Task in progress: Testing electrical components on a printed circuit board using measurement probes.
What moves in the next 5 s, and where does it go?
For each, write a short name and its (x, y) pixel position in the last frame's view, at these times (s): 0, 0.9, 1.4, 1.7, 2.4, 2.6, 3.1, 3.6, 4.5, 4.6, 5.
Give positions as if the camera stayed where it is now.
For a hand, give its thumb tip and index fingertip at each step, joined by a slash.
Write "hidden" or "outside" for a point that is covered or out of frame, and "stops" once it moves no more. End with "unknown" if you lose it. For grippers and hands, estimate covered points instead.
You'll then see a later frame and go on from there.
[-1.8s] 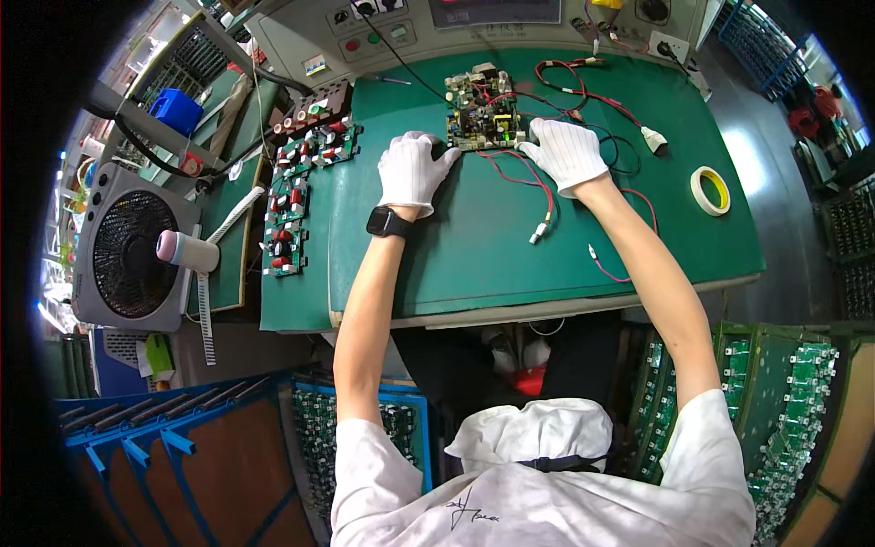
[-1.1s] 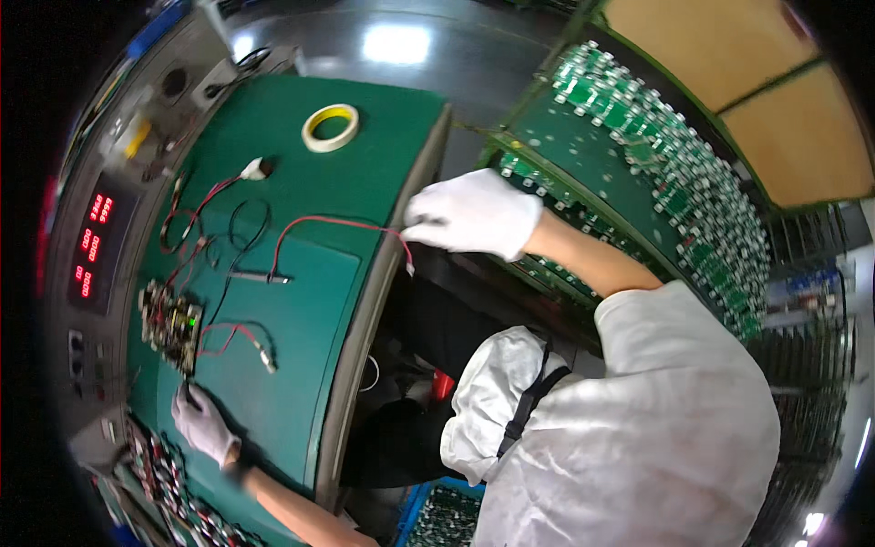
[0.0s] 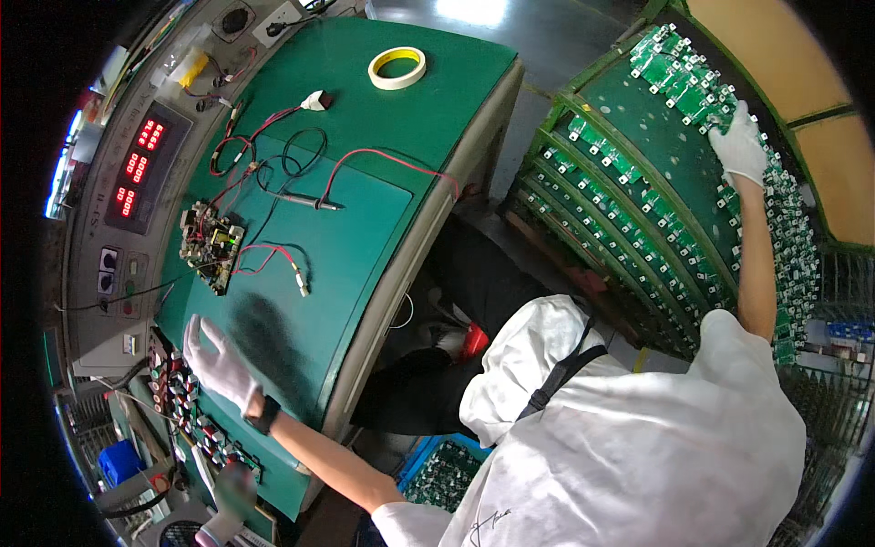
small green circuit board with red capacitors: (720, 120) (400, 272) (313, 317) (259, 320) (255, 332) stops
red power wires with white connector: (301, 282) (301, 282) (301, 282) (301, 282) (301, 282) (291, 258) (226, 324) (220, 335) (237, 312) (246, 309) (262, 304)
left hand: (203, 322)/(195, 318) (428, 319)/(322, 264) (335, 341)/(241, 327) (281, 338)/(213, 325) (289, 311)/(271, 306) (314, 265)/(296, 281) (226, 332)/(238, 320) (219, 345)/(228, 326) (227, 327)/(233, 309) (236, 343)/(227, 321) (258, 328)/(251, 307)
right hand: (715, 121)/(742, 100) (400, 236)/(367, 257) (363, 245)/(341, 275) (423, 283)/(413, 288) (472, 201)/(476, 178) (469, 200)/(476, 190) (445, 266)/(445, 255) (265, 326)/(252, 332) (237, 290)/(217, 305) (246, 295)/(230, 300) (268, 296)/(242, 302)

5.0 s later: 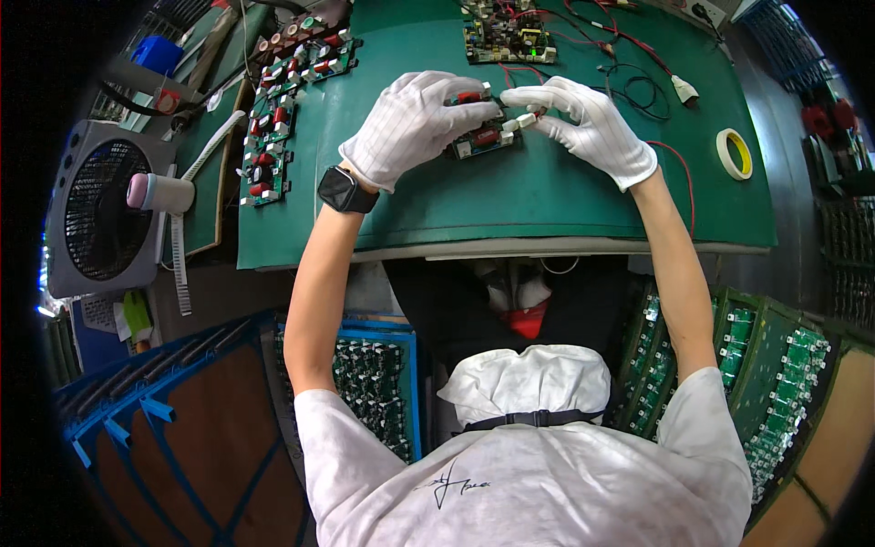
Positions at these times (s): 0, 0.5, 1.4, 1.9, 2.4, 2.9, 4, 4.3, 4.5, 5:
red power wires with white connector: (521, 122) (516, 104) (516, 101) (515, 103) (508, 100) (518, 127) stops
left hand: (467, 121)/(497, 105) (481, 109)/(499, 83) (481, 103)/(488, 85) (481, 105)/(493, 87) (485, 105)/(500, 84) (470, 145)/(445, 90) (627, 199)/(623, 191) (629, 293)/(630, 282) (634, 298)/(640, 278) (654, 257)/(645, 244)
right hand: (527, 124)/(507, 95) (528, 113)/(523, 97) (530, 109)/(532, 95) (528, 111)/(530, 99) (511, 104)/(522, 100) (566, 152)/(561, 142) (656, 266)/(664, 260) (642, 260)/(653, 257) (662, 252)/(665, 253) (682, 242)/(674, 243)

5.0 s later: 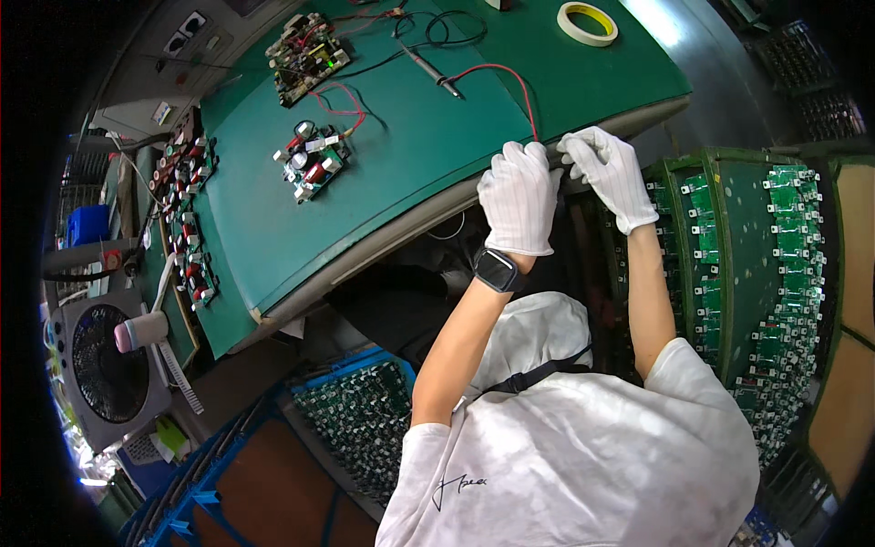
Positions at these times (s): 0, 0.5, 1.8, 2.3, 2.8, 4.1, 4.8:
gray measurement probe with black cable: (432, 72) (432, 72) (404, 74) (371, 76) (350, 62) (346, 94) (342, 96)
red test lead with clip: (517, 78) (510, 75) (398, 165) (325, 182) (353, 141) (358, 174) (351, 186)
left hand: (553, 170)/(530, 163) (527, 162)/(525, 147) (364, 210)/(353, 174) (253, 201)/(239, 195) (273, 169)/(278, 166) (291, 175)/(286, 171) (289, 182)/(285, 180)
right hand: (564, 140)/(563, 145) (518, 111)/(541, 114) (397, 70)/(425, 78) (392, 45)/(369, 44) (344, 57)/(352, 56) (340, 91)/(342, 90) (327, 107)/(331, 106)

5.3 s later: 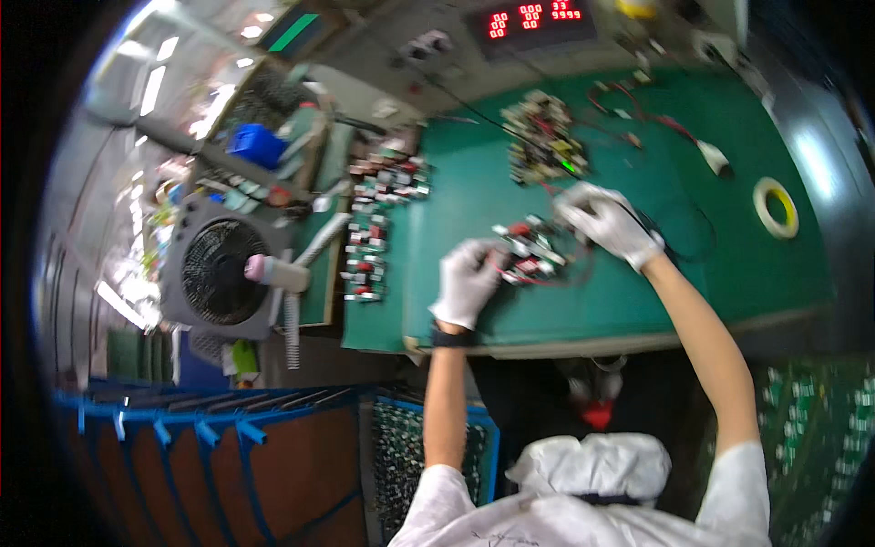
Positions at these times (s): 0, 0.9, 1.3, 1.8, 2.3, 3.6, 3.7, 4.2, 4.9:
red test lead with clip: (554, 283) (574, 280) (574, 280) (575, 280) (575, 280) (561, 296) (560, 295) (575, 298) (570, 295)
right hand: (562, 211)/(562, 208) (570, 211)/(567, 206) (570, 211)/(567, 206) (571, 212)/(568, 206) (571, 211)/(568, 206) (565, 222)/(564, 223) stops

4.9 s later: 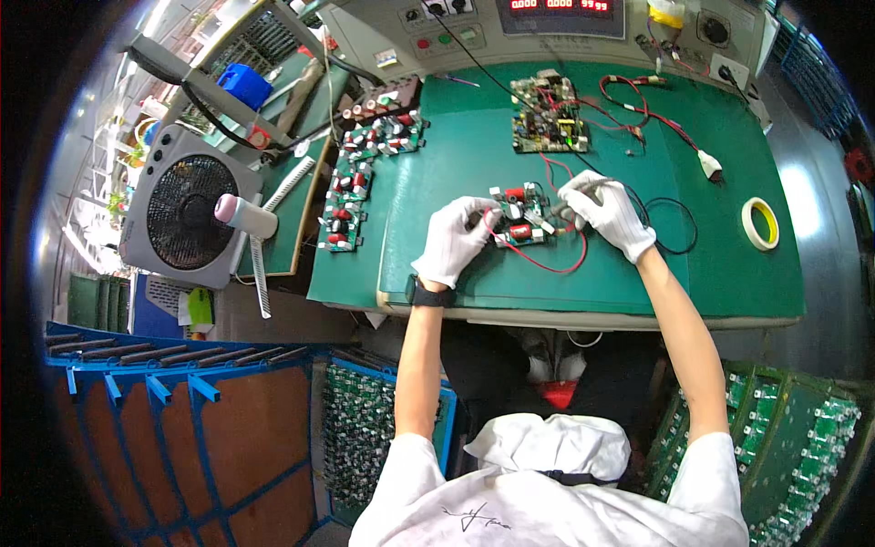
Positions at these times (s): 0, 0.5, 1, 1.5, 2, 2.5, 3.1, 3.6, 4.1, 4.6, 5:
small green circuit board with red capacitors: (521, 215) (521, 215) (521, 215) (521, 215) (521, 215) (521, 218) (513, 202) (544, 230) stops
gray measurement probe with black cable: (571, 200) (615, 162) (658, 154) (663, 152) (663, 151) (662, 151) (667, 149) (669, 149) (665, 147) (614, 227) (607, 232)
red test lead with clip: (552, 269) (565, 240) (633, 248) (613, 259) (616, 261) (618, 255) (615, 246) (608, 231) (580, 192) (536, 261) (538, 265)
red power wires with white connector: (548, 228) (548, 228) (548, 228) (548, 228) (548, 228) (548, 228) (536, 203) (576, 207) stops
left hand: (495, 214)/(491, 206) (493, 207)/(492, 197) (587, 219)/(593, 208) (499, 194)/(536, 180) (487, 197)/(511, 177) (500, 215)/(526, 202) (494, 209)/(491, 181) (536, 234)/(506, 216) (505, 180)/(509, 167) (506, 202)/(505, 191) (509, 206)/(516, 198)
right hand: (566, 195)/(564, 197) (636, 149)/(618, 148) (675, 146)/(666, 145) (678, 146)/(668, 145) (676, 146)/(667, 147) (675, 144)/(666, 145) (685, 147)/(675, 145) (685, 148)/(673, 145) (684, 147)/(673, 147) (643, 223)/(626, 215) (629, 230)/(616, 220)

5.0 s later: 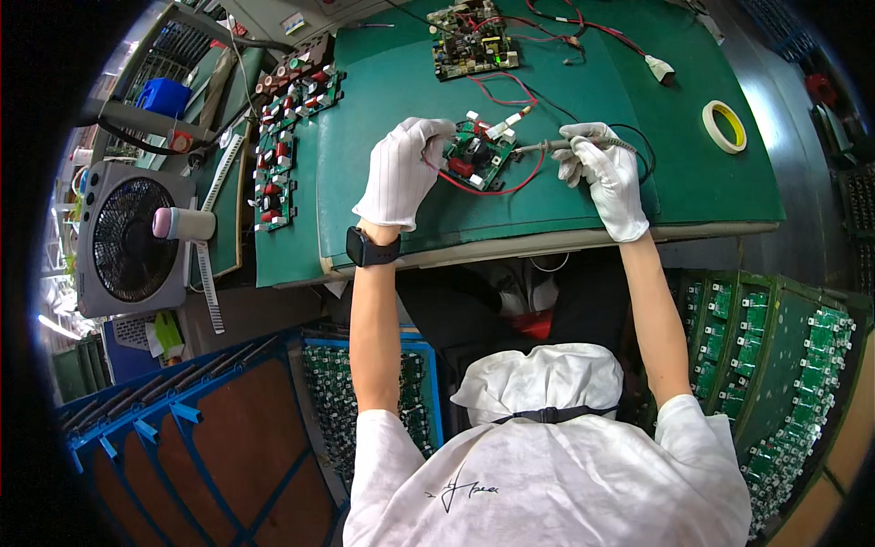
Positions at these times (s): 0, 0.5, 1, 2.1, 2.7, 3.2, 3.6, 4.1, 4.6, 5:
gray measurement probe with black cable: (554, 145) (549, 139) (546, 146) (546, 154) (549, 152) (533, 167) (529, 169) (532, 172) (534, 170) (542, 157)
red test lead with clip: (484, 193) (491, 186) (490, 210) (512, 213) (514, 213) (479, 227) (482, 228) (499, 233) (502, 233) (490, 221)
left hand: (440, 136)/(447, 126) (448, 133)/(443, 122) (451, 136)/(446, 129) (460, 140)/(454, 133) (455, 138)/(452, 133) (453, 137)/(448, 130) (453, 137)/(450, 131) (459, 141)/(454, 133) (460, 142)/(456, 133) (445, 137)/(443, 130)
right hand: (578, 139)/(562, 131) (564, 142)/(557, 130) (555, 145)/(556, 143) (549, 155)/(549, 145) (548, 152)/(547, 141) (533, 173)/(528, 159) (532, 175)/(529, 163) (539, 175)/(534, 165) (538, 175)/(534, 164) (546, 161)/(539, 151)

